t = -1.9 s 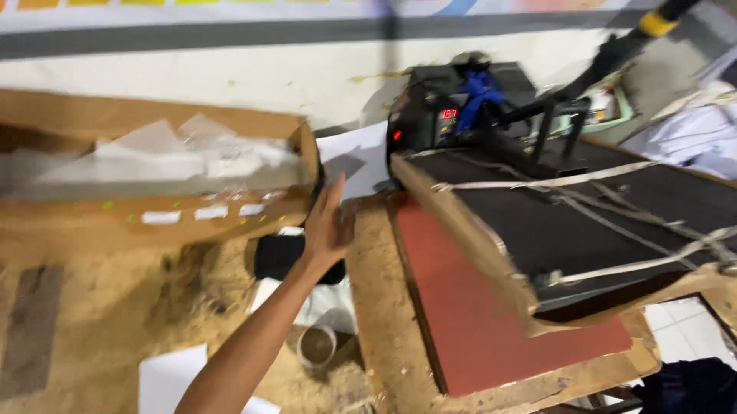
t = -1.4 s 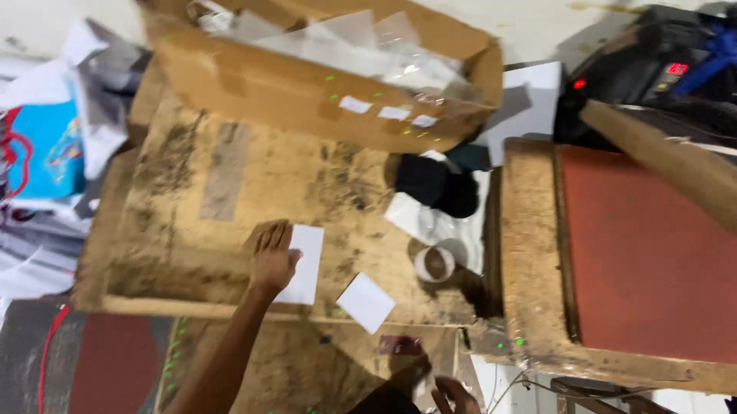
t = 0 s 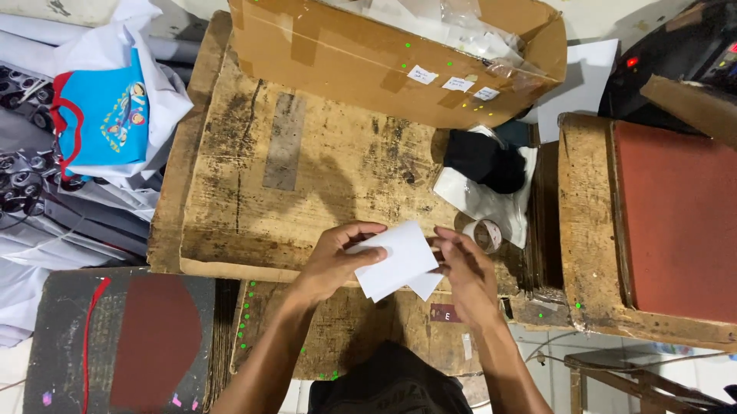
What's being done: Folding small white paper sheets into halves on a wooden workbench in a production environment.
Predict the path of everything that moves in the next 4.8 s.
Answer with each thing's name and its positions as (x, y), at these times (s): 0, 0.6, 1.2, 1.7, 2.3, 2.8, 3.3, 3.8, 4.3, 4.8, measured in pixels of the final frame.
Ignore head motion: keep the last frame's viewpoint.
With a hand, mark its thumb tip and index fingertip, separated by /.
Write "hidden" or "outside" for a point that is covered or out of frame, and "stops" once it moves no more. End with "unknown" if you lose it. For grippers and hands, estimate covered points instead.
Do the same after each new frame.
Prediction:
white paper sheet: (394, 260) (403, 256) (406, 252) (410, 254) (412, 257) (414, 256) (414, 255) (406, 268) (413, 292) (438, 282)
left hand: (385, 258)/(386, 231) (394, 260)/(388, 230) (392, 257)/(385, 228) (390, 257)/(381, 228) (391, 258)/(381, 229) (393, 259)/(383, 229) (392, 259)/(382, 227) (398, 248)/(393, 254) (403, 257)/(400, 265) (395, 277)/(394, 287)
right hand: (447, 247)/(437, 231) (434, 261)/(438, 249) (434, 266)/(441, 249) (425, 259)/(423, 269) (426, 258)/(423, 271) (424, 259)/(424, 270) (426, 258)/(425, 269) (420, 265)/(420, 277) (423, 267)/(431, 240) (428, 240)/(428, 248)

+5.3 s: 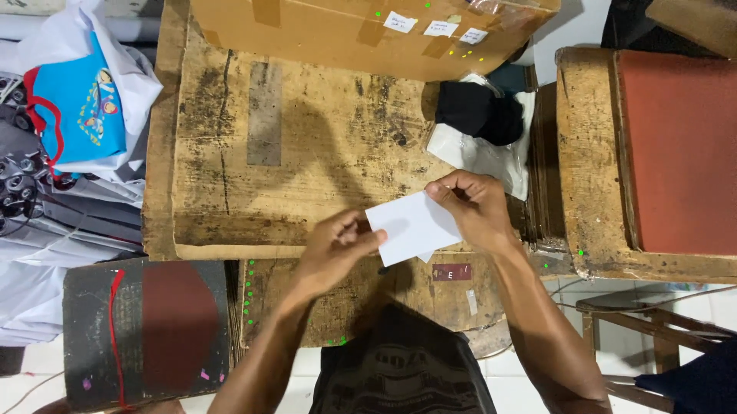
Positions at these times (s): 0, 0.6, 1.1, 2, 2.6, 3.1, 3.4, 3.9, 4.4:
white paper sheet: (412, 227) (408, 231) (408, 253) (397, 274) (387, 264) (429, 245) (399, 284) (413, 292) (452, 264)
left hand: (387, 240)/(365, 217) (392, 246)/(386, 256) (385, 261)/(380, 268) (384, 231)/(381, 247) (385, 248)/(383, 232) (328, 234)/(333, 241) (391, 277)/(394, 283) (413, 288)/(417, 282) (437, 262)/(443, 241)
right hand: (428, 185)/(431, 196) (427, 190)/(427, 195) (393, 232)/(401, 243) (384, 249)/(391, 258) (414, 255)/(415, 266) (454, 245)/(442, 253) (417, 269)/(396, 280) (433, 274)/(413, 281) (465, 257)/(451, 263)

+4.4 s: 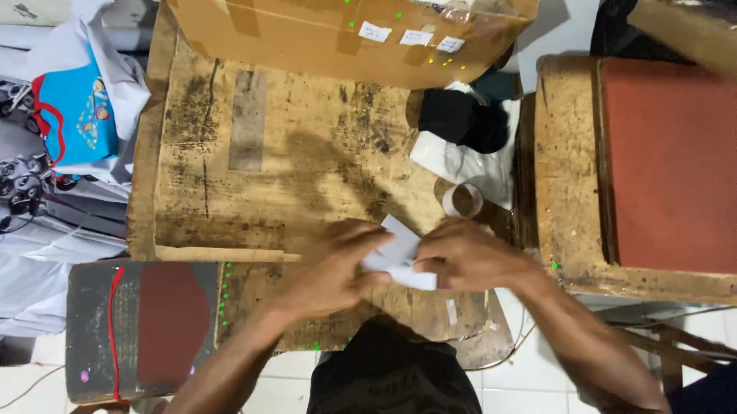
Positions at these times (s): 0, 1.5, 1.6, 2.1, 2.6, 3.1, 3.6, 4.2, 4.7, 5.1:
white paper sheet: (405, 274) (327, 240) (322, 236) (342, 214) (334, 215) (335, 218) (332, 217) (331, 216) (328, 212) (310, 205)
left hand: (387, 272)/(395, 250) (315, 261)/(319, 220) (315, 249)/(318, 216) (330, 229)/(338, 205) (325, 202)/(323, 199) (327, 189)/(322, 190) (327, 188)/(321, 188) (320, 202)/(322, 187) stops
right hand: (422, 267)/(406, 272) (319, 243)/(322, 244) (324, 235)/(323, 238) (346, 210)/(358, 200) (349, 215)/(365, 200) (362, 212)/(364, 220) (360, 209)/(358, 221) (365, 211)/(363, 224) (360, 212)/(363, 223) (355, 220)/(355, 233)

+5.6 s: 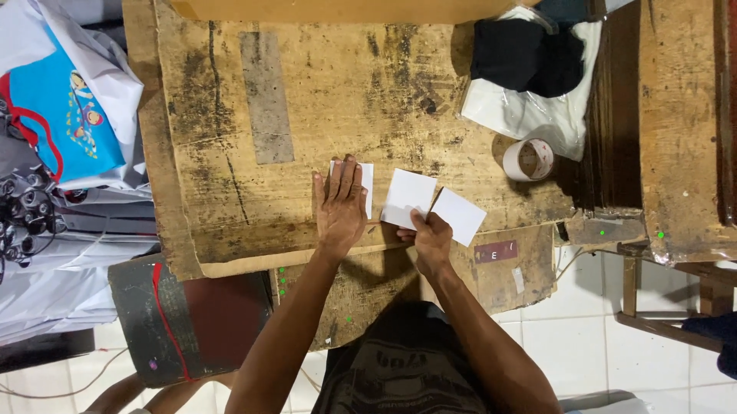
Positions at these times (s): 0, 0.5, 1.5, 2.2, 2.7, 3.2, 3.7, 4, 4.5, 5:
white paper sheet: (356, 190) (353, 189) (329, 170) stops
small folded white paper: (459, 215) (459, 215) (407, 226) (390, 222) (398, 208) (398, 205) (400, 205) (400, 206) (393, 198) (390, 201)
torn white paper half: (408, 199) (359, 186) hidden hidden hidden hidden hidden hidden hidden hidden
left hand: (365, 189)/(360, 163) (352, 195)/(337, 173) (395, 227)/(395, 227) (367, 216)/(354, 227) (384, 204)/(391, 190) (382, 181)/(379, 175) (384, 181)/(378, 174) (385, 182)/(378, 173) (378, 204)/(385, 188) (385, 208)/(379, 181)
right hand: (413, 210)/(410, 219) (367, 197)/(373, 201) (422, 230)/(430, 218) (402, 228)/(406, 232) (415, 216)/(426, 197) (418, 191)/(423, 197) (417, 181)/(420, 192) (414, 178)/(416, 189) (422, 184)/(422, 193) (421, 180)/(423, 192)

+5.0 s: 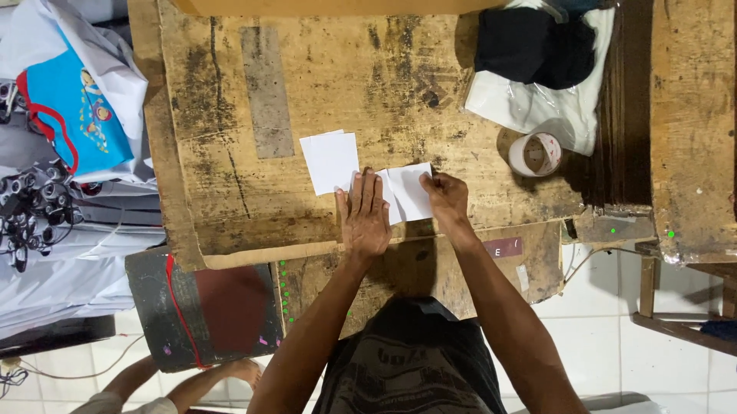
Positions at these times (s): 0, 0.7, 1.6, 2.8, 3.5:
white paper sheet: (329, 161) (329, 161) (343, 150) (444, 240) (651, 334)
small folded white paper: (391, 194) (379, 196) (373, 205) hidden hidden
left hand: (385, 202)/(379, 175) (386, 202)/(380, 174) (353, 173)/(324, 141) (457, 234)/(423, 213) (681, 325)/(681, 290)
right hand: (423, 174)/(425, 187) (435, 195)/(434, 208) (371, 229)/(398, 188) (430, 269)/(454, 235) (672, 350)/(655, 337)

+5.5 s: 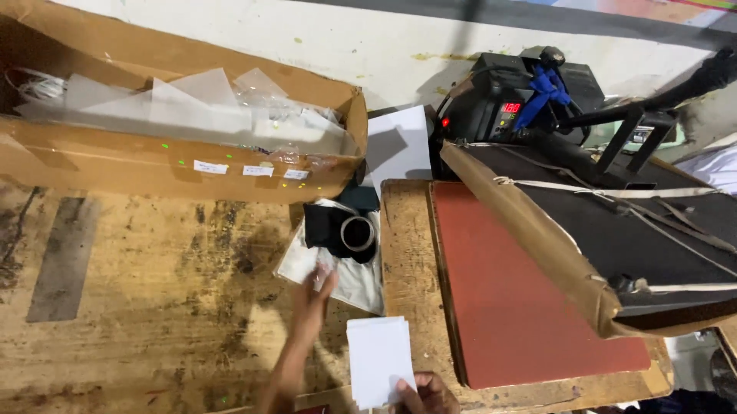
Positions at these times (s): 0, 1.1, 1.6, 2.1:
white paper sheet: (381, 361) (402, 235) stops
heat press with red pad and wooden base: (536, 282) (536, 282) (536, 282) (535, 303)
left hand: (333, 273)/(320, 266) (335, 358)/(328, 341) (359, 351)/(336, 344) (378, 370)/(361, 366)
right hand: (400, 376)/(403, 382) (472, 373)/(472, 363) (637, 400)/(649, 398) (664, 385)/(666, 365)

